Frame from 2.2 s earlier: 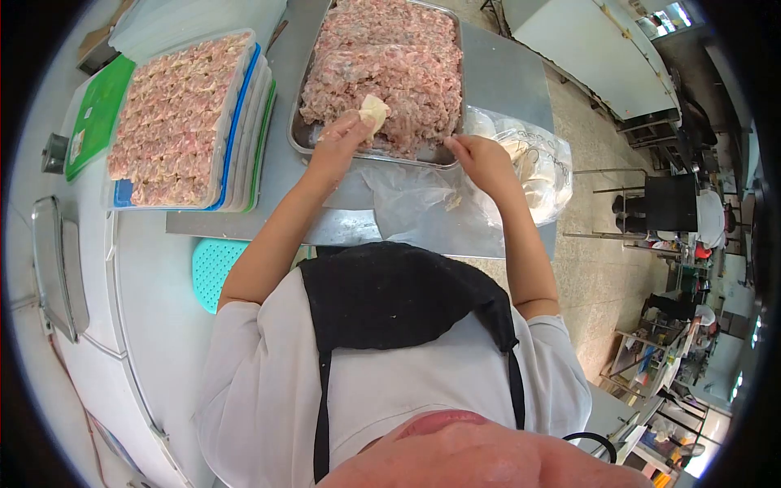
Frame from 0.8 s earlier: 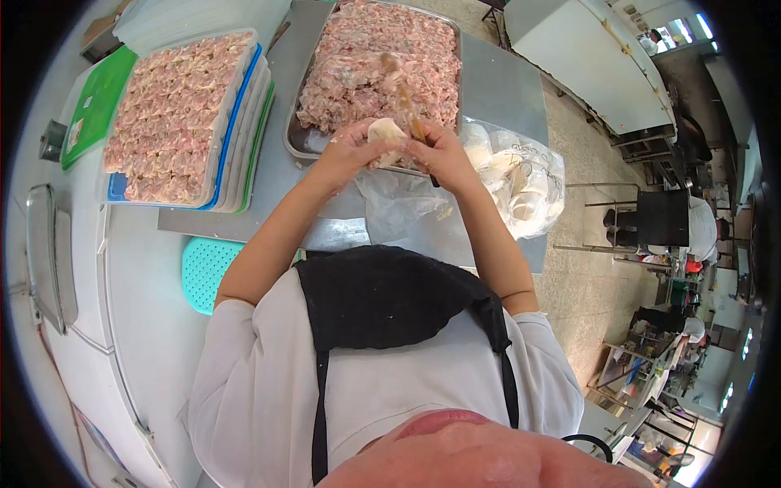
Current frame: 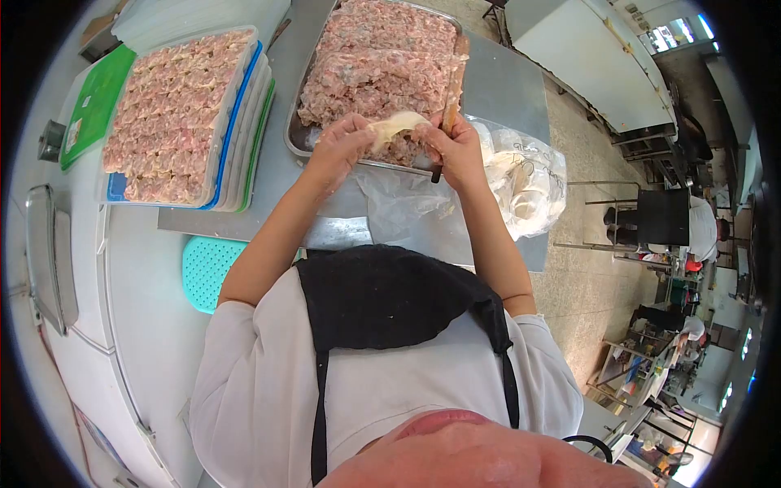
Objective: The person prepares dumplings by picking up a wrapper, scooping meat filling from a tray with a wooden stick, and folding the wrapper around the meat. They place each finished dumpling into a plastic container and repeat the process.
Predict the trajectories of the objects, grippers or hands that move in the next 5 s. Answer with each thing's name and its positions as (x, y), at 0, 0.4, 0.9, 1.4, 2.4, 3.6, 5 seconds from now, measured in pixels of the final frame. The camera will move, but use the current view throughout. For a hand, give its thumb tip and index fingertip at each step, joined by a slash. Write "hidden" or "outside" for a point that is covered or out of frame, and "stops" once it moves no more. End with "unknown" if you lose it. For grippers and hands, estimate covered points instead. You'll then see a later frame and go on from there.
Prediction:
wooden filling stick: (450, 105) (427, 111) (390, 136) (474, 164) (453, 161) stops
crumpled dough wrapper: (395, 126) (394, 135) (392, 181) hidden hidden hidden hidden
clear plastic sheet: (405, 205) (405, 205) (405, 205) (405, 205) (478, 198) stops
clear plastic sheet: hidden hidden hidden hidden (533, 202) (537, 190) (357, 216)
stack of round wrappers: hidden hidden hidden hidden (533, 202) (537, 189) (357, 214)
left hand: (372, 127)/(373, 128) (382, 126)/(385, 126) (387, 164)/(387, 159) (373, 200)/(378, 182) (394, 162)/(395, 138) (303, 149)/(306, 132) (335, 216)/(342, 202)
right hand: (421, 123)/(431, 123) (410, 140)/(409, 127) (402, 170)/(400, 159) (420, 159)/(420, 139) (490, 205)/(489, 200) (527, 208)/(558, 185) (374, 207)/(369, 187)

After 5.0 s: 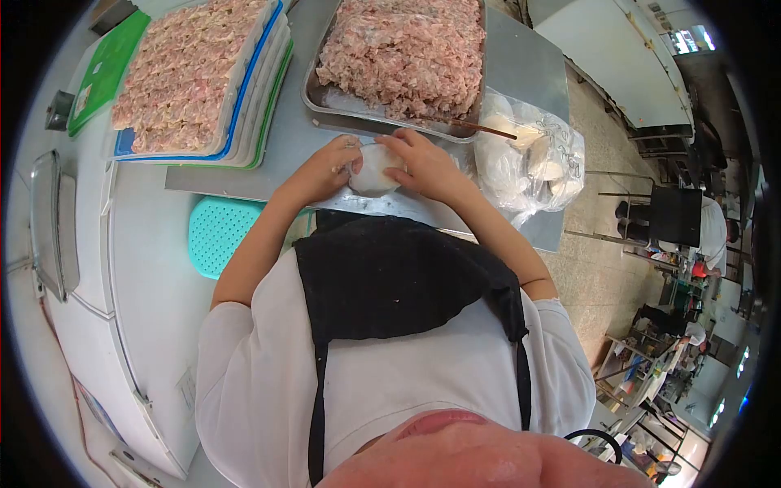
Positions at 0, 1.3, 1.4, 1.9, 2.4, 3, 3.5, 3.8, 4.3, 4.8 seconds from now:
clear plastic sheet: (373, 171) (365, 190) (370, 195) (397, 190) (392, 194) stops
stack of round wrappers: (373, 171) (373, 169) (373, 169) (376, 165) (386, 168) (412, 121) (404, 98) (369, 136) (413, 118) (418, 146)
left hand: (350, 172)/(358, 158) (330, 172)/(339, 148) (339, 158)/(346, 134) (396, 185)/(401, 148) (390, 181)/(394, 160) (382, 100)/(397, 85) (330, 47)/(418, 62) (341, 47)/(422, 70) (337, 59)/(419, 80) (291, 90)/(345, 87)
right hand: (392, 165)/(387, 144) (414, 176)/(409, 167) (422, 188)/(414, 185) (419, 151)/(410, 142) (418, 150)/(410, 145) (425, 105)/(413, 89) (408, 80)/(402, 61) (375, 126)/(362, 102) (406, 102)/(404, 84) (425, 124)/(419, 104)

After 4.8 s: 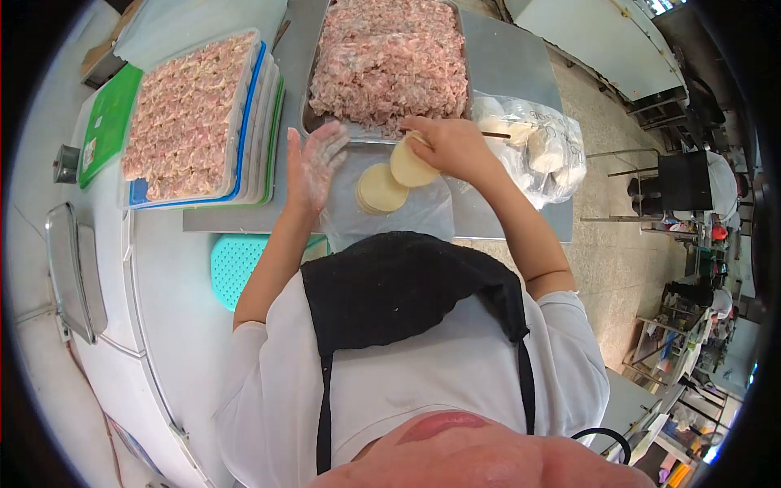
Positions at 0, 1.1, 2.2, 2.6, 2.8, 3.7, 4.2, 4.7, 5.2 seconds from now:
wooden filling stick: (487, 134) (448, 131) (438, 112) (420, 135) (412, 137) (388, 140) (414, 123) (446, 124) (437, 104)
stack of round wrappers: (414, 162) (390, 180) (385, 181) stops
round dumpling wrapper: hidden hidden hidden hidden hidden (375, 168) (339, 116) (337, 97) (381, 105)
left hand: (287, 128)/(337, 116) (389, 182)/(384, 168) (375, 171)/(371, 169) (377, 179)/(372, 175) (374, 176)/(370, 173) (371, 159)/(373, 156) (315, 95)/(337, 91) (291, 80)/(332, 69) (336, 79)/(371, 74)
right hand: (417, 139)/(409, 121) (466, 131)/(468, 121) (454, 106)/(454, 103) (437, 128)/(450, 129) (430, 133)/(442, 137) (385, 158)/(389, 165) (416, 138)/(420, 148) (462, 116)/(473, 121) (462, 114)/(459, 121)

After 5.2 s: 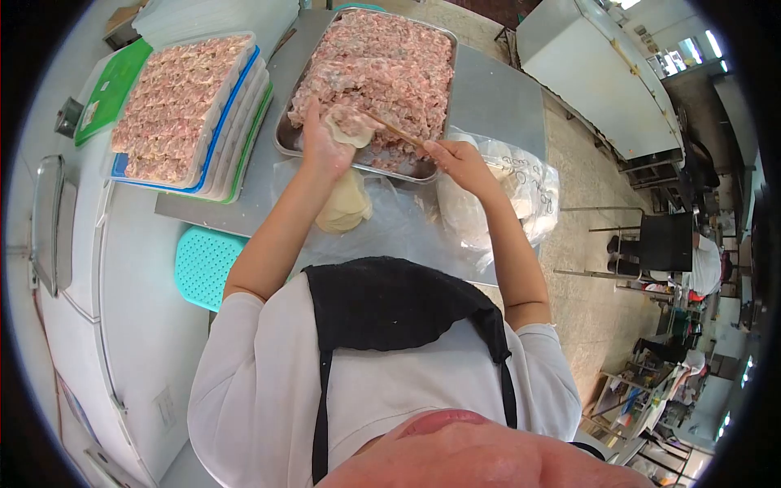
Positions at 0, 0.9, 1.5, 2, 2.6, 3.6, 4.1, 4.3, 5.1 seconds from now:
wooden filling stick: (400, 133) (437, 121) (431, 129) (415, 136) (249, 153) (309, 185) (409, 161) (429, 146) (412, 161)
round dumpling wrapper: (349, 127) (379, 110) (363, 114) (357, 116) (242, 126) (130, 140) (121, 152) (129, 166) (129, 166)
left hand: (310, 95)/(345, 95) (417, 117)/(423, 89) (395, 131)/(380, 106) (387, 138)/(378, 107) (240, 160)/(234, 131) (114, 164)/(116, 126) (114, 154)/(115, 127) (175, 157)/(178, 126) (350, 203)/(353, 188)
right hand: (425, 146)/(423, 153) (473, 134)/(460, 127) (460, 137)/(458, 129) (459, 149)/(457, 133) (307, 155)/(308, 136) (316, 205)/(320, 193) (427, 158)/(443, 162) (448, 146)/(454, 148) (431, 161)/(435, 164)

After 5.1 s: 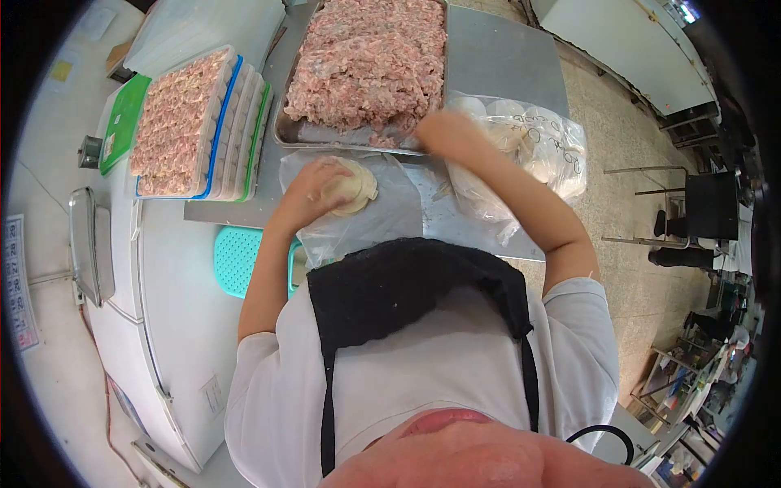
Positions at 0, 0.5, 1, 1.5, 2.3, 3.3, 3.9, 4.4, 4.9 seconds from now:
wooden filling stick: (409, 134) (397, 141) (387, 137) (398, 134) (396, 146) (326, 131) (323, 127) (358, 139) (348, 105)
round dumpling wrapper: hidden hidden hidden hidden (336, 161) (287, 173) (306, 157) (259, 143) (310, 101)
round dumpling wrapper: hidden hidden hidden hidden hidden hidden (339, 165) (361, 166) (395, 168)
left hand: (343, 186)/(345, 171) (332, 174)/(331, 163) (335, 197)/(339, 184) (339, 196)/(341, 184) (320, 165)/(323, 156) (291, 191)/(290, 175) (298, 150)/(306, 147) (241, 130)/(258, 118) (284, 88)/(305, 77)
right hand: (428, 131)/(434, 133) (425, 138)/(431, 139) (409, 136)/(417, 140) (424, 129)/(430, 132) (421, 144)/(428, 146) (335, 129)/(353, 130) (316, 142)/(325, 146) (353, 155)/(371, 159) (354, 111)/(363, 114)

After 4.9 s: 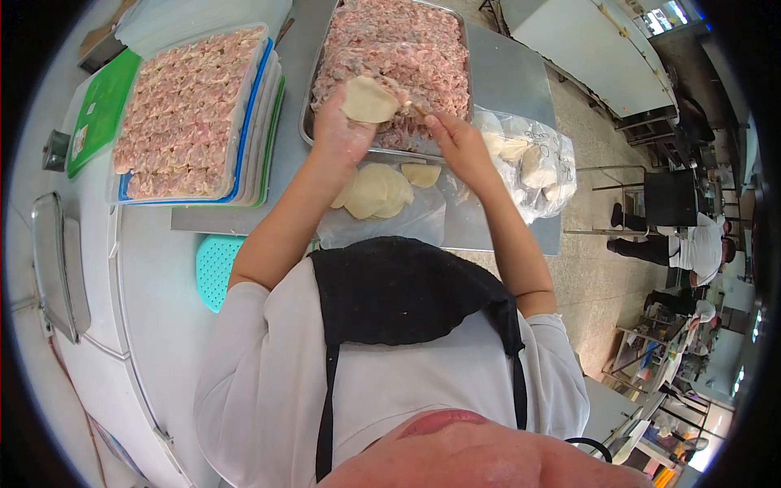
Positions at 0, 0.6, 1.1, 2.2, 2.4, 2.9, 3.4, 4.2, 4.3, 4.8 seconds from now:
wooden filling stick: (419, 111) (439, 144) (353, 136) (442, 105) (447, 105) (462, 109) (477, 110) (332, 158) (332, 149) (392, 161)
round dumpling wrapper: (369, 100) (303, 114) (278, 107) (385, 92) (391, 88) (430, 97) (417, 99) (275, 149) (216, 164) (116, 174)
left hand: (343, 82)/(365, 74) (280, 104)/(292, 93) (261, 96)/(268, 81) (338, 59)/(380, 58) (364, 54)/(387, 57) (448, 114)/(444, 94) (443, 113)/(420, 82) (307, 170)/(291, 129) (244, 182)/(227, 140) (121, 181)/(105, 150)
right hand: (429, 119)/(429, 122) (458, 143)/(471, 146) (367, 134)/(379, 135) (473, 116)/(468, 104) (470, 119)/(465, 103) (493, 120)/(479, 109) (492, 117)/(486, 107) (383, 176)/(375, 154) (372, 166)/(367, 145) (400, 184)/(398, 172)

